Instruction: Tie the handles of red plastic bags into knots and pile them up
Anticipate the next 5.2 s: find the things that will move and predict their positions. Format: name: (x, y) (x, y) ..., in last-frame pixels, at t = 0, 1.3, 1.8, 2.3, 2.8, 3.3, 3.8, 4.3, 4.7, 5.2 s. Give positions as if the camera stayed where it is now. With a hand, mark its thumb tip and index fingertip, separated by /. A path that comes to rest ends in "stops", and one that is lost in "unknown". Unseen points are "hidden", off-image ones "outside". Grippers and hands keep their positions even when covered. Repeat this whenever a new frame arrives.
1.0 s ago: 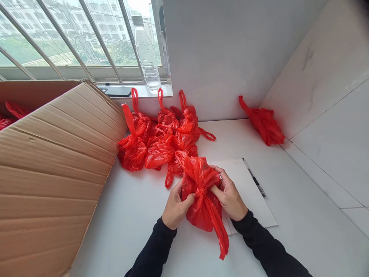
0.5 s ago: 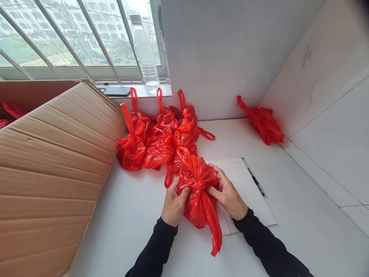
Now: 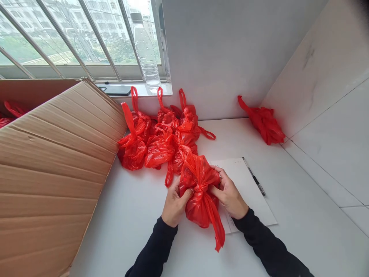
knotted red plastic bag: (199, 190) (200, 191) (205, 183) (205, 183) (204, 185) (196, 182) (197, 181) (193, 179) stops
left hand: (195, 188)/(194, 178) (195, 185)/(198, 188) (196, 192)/(197, 183) (198, 187)/(197, 177) (196, 185)/(196, 175) (187, 180)/(186, 172) (193, 186)/(185, 170) (189, 182)/(184, 171) (185, 181)/(180, 169) (183, 178)/(179, 168)
right hand: (206, 182)/(208, 168) (206, 184)/(207, 168) (212, 179)/(215, 166) (212, 178)/(215, 165) (212, 178)/(213, 164) (207, 183)/(208, 164) (207, 184)/(208, 164) (203, 189)/(206, 164) (202, 192)/(206, 166) (203, 187)/(203, 171)

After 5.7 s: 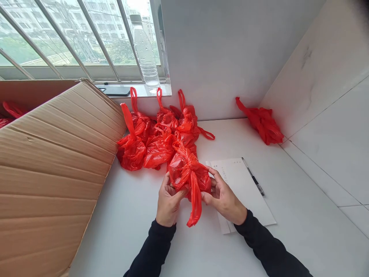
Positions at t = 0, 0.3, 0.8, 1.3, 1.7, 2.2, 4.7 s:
knotted red plastic bag: (189, 175) (191, 175) (191, 174) (192, 173) (193, 174) (191, 173) (151, 154)
left hand: (190, 186)/(181, 171) (191, 186)/(183, 170) (193, 186)/(185, 171) (193, 186)/(187, 172) (201, 194)/(189, 169) (194, 188)/(186, 172) (158, 190)/(146, 176)
right hand: (201, 191)/(203, 167) (204, 186)/(204, 168) (204, 184)/(206, 168) (207, 181)/(207, 178) (211, 178)/(208, 173) (200, 198)/(205, 168) (202, 185)/(195, 181)

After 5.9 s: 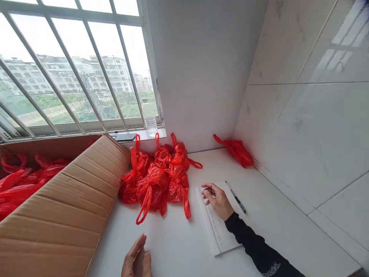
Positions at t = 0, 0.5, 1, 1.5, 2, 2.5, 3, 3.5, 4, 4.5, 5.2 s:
knotted red plastic bag: (235, 150) (234, 150) (214, 158) (184, 195) (195, 191) (185, 215) (193, 217) (195, 219) (195, 219) (193, 218) (193, 213)
right hand: (206, 190)/(202, 187) (234, 155)/(237, 152) (222, 150)/(221, 153) (199, 197)/(194, 198) (208, 201)/(206, 198) (213, 198)/(207, 193) (198, 210)/(196, 206) (198, 212)/(198, 213) (199, 211)/(199, 213) (199, 218)/(196, 213) (201, 217)/(196, 207)

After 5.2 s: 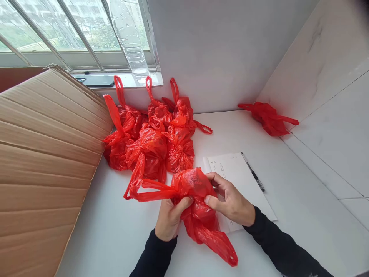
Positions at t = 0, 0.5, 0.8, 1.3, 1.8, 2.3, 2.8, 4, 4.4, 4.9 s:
knotted red plastic bag: (196, 200) (196, 202) (199, 201) (197, 200) (196, 196) (184, 191) (191, 191) stops
left hand: (193, 195)/(193, 189) (193, 194)/(191, 189) (197, 196)/(196, 189) (193, 196)/(191, 190) (190, 189)/(191, 183) (174, 184)/(174, 174) (193, 193)/(190, 184) (189, 190)/(185, 182) (189, 189)/(187, 180) (198, 194)/(194, 185)
right hand: (205, 198)/(199, 186) (204, 196)/(201, 192) (203, 192)/(204, 195) (204, 189)/(200, 181) (204, 188)/(199, 179) (200, 204)/(194, 180) (203, 192)/(199, 183) (203, 201)/(195, 178) (201, 196)/(196, 181) (202, 195)/(192, 180)

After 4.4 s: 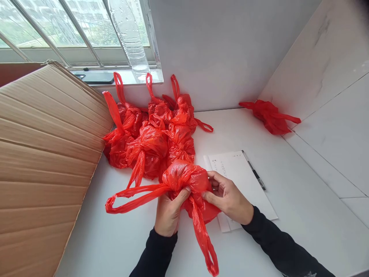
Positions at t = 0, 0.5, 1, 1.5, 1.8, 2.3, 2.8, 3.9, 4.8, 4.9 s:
knotted red plastic bag: (190, 187) (190, 186) (193, 186) (184, 182) (187, 181) (185, 185) (165, 196) (133, 126) stops
knotted red plastic bag: (271, 117) (271, 117) (271, 117) (271, 117) (271, 117) (271, 117) (271, 117) (271, 117) (202, 150) (185, 191)
left hand: (190, 186)/(187, 178) (199, 191)/(195, 183) (199, 197)/(197, 188) (188, 189)/(182, 177) (196, 194)/(193, 182) (185, 189)/(181, 171) (143, 195)/(149, 177) (145, 146)/(138, 130) (171, 170)/(185, 163) (170, 176)/(176, 166)
right hand: (202, 193)/(197, 178) (203, 192)/(192, 178) (206, 187)/(199, 173) (201, 203)/(195, 175) (201, 197)/(198, 172) (203, 188)/(197, 185) (197, 219)/(186, 194) (223, 157)/(218, 147) (239, 148)/(225, 132) (229, 157)/(218, 143)

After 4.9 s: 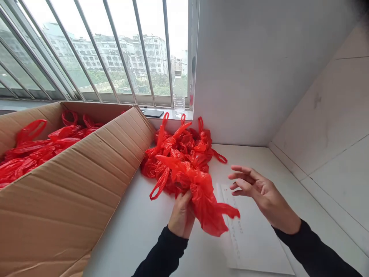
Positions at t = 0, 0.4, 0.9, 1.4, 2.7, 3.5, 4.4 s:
knotted red plastic bag: (203, 200) (207, 218) (204, 216) (209, 219) stops
left hand: (194, 185)/(198, 181) (211, 205)/(210, 197) (208, 205)/(207, 211) (212, 215)/(214, 199) (211, 215)/(211, 200) (210, 211)/(211, 198) (211, 214)/(210, 196)
right hand: (239, 180)/(231, 169) (214, 192)/(208, 182) (212, 198)/(205, 183) (220, 200)/(213, 189) (217, 204)/(214, 192) (221, 201)/(212, 197) (216, 208)/(212, 193)

